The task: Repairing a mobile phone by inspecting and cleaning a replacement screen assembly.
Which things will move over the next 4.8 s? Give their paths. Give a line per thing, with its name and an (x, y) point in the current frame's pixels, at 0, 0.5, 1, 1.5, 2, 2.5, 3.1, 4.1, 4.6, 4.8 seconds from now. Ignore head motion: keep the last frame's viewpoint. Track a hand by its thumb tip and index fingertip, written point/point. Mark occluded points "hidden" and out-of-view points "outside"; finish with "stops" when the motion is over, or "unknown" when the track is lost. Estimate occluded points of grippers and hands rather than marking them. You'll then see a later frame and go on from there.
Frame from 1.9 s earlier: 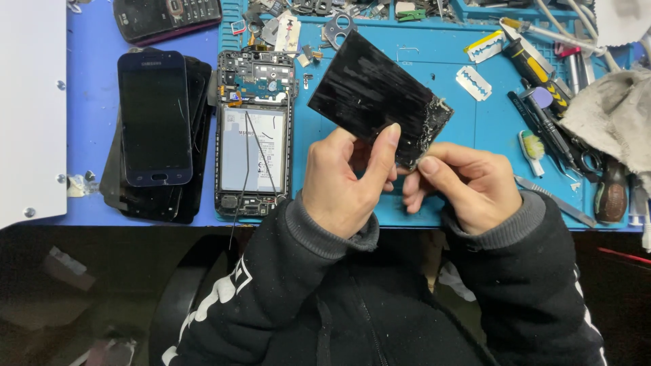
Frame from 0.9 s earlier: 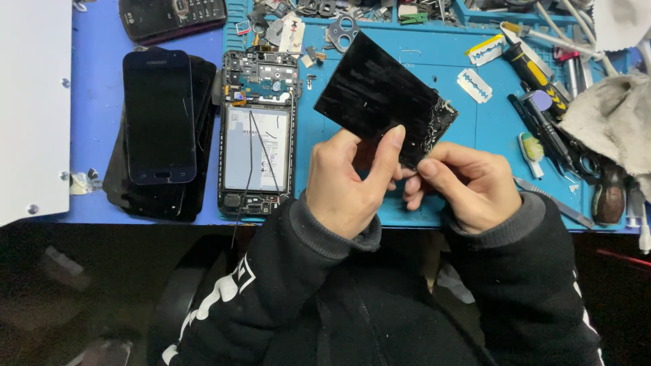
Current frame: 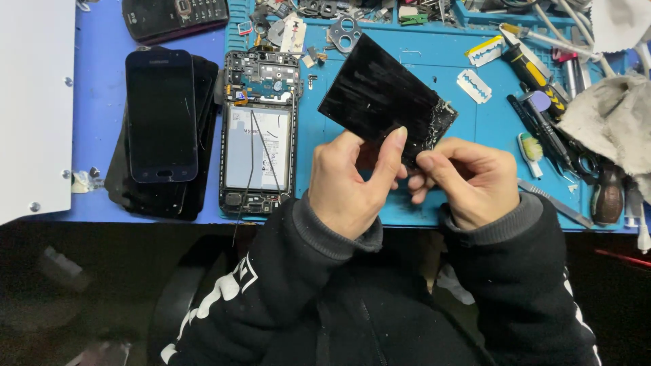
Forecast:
black phone screen panel: (387, 101) (385, 103) (388, 105) (392, 105) (390, 105) (394, 105) (391, 105) (385, 103) (400, 112) (392, 105)
left hand: (403, 139)/(400, 147) (405, 141)/(401, 152) (408, 147)/(408, 146) (414, 149)/(414, 147) (411, 147)/(410, 147) (411, 149)/(411, 145) (407, 144)/(408, 144) (403, 140)/(401, 143) (408, 148)/(401, 148) (404, 145)/(399, 140)
right hand: (427, 158)/(420, 168) (439, 152)/(422, 167) (444, 152)/(430, 164) (449, 149)/(438, 167) (442, 153)/(431, 159) (439, 157)/(433, 161) (433, 171)/(431, 156) (438, 181)/(437, 152) (434, 160)/(442, 148) (453, 155)/(445, 143)

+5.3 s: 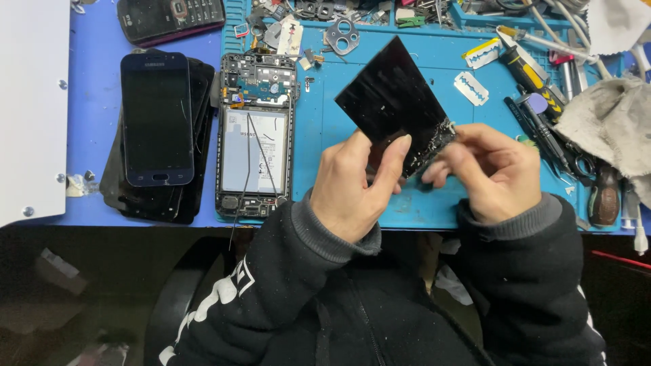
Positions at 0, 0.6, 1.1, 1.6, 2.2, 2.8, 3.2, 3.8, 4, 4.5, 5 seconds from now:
right hand: (443, 154)/(440, 141) (428, 163)/(440, 144) (431, 159)/(439, 137) (436, 161)/(444, 122) (443, 157)/(442, 123) (430, 160)/(438, 115) (429, 158)/(437, 114) (441, 149)/(433, 114) (429, 154)/(433, 113) (438, 147)/(431, 114) (445, 147)/(433, 117)

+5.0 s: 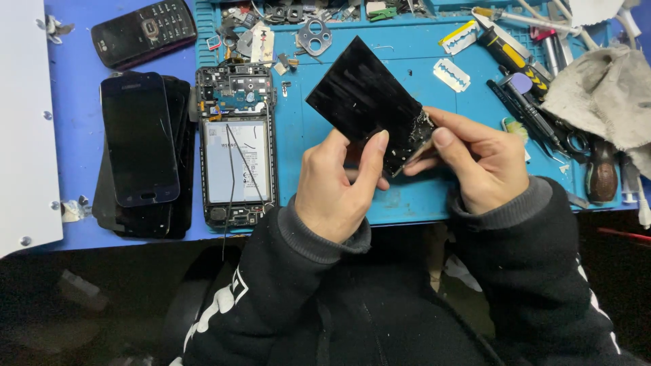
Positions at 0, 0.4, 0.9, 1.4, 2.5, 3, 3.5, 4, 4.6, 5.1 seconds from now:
black phone screen panel: (369, 106) (369, 105) (371, 107) (372, 105) (376, 107) (379, 106) (383, 109) stops
right hand: (434, 142)/(422, 112) (433, 146)/(424, 112) (421, 161)/(424, 112) (422, 159)/(427, 109) (429, 148)/(426, 111) (425, 147)/(421, 114) (421, 142)/(420, 120) (424, 144)/(419, 114) (433, 145)/(419, 121) (425, 144)/(416, 118)

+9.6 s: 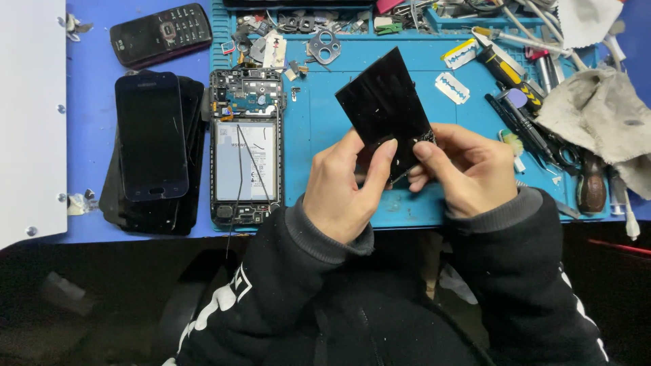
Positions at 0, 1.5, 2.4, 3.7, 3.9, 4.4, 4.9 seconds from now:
black phone screen panel: (388, 114) (391, 112) (398, 116) (403, 113) (397, 109) stops
right hand: (424, 149)/(417, 133) (432, 149)/(421, 134) (445, 144)/(426, 139) (441, 142)/(425, 142) (437, 141)/(423, 142) (440, 142)/(428, 147) (443, 132)/(432, 137)

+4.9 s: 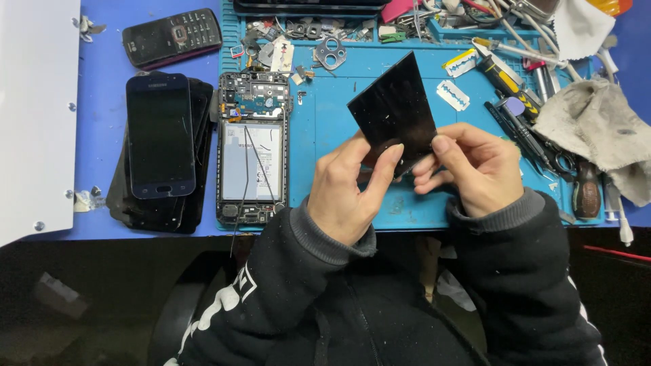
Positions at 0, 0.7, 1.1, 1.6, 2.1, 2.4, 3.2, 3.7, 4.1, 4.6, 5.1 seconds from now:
black phone screen panel: (395, 116) (379, 121) (359, 118) (357, 116) (362, 116) (364, 115) (373, 119) stops
left hand: (399, 155)/(392, 146) (389, 160)/(388, 150) (371, 154)/(372, 144) (368, 154)/(369, 142) (371, 152)/(370, 140) (374, 151)/(376, 136) (381, 153)/(381, 142) stops
right hand: (442, 138)/(432, 143) (442, 133)/(423, 143) (427, 137)/(405, 136) (425, 132)/(403, 132) (425, 136)/(407, 135) (426, 142)/(406, 133) (432, 139)/(413, 139) (437, 145)/(418, 141) (436, 152)/(416, 138) (432, 152)/(415, 138) (424, 150)/(414, 144)

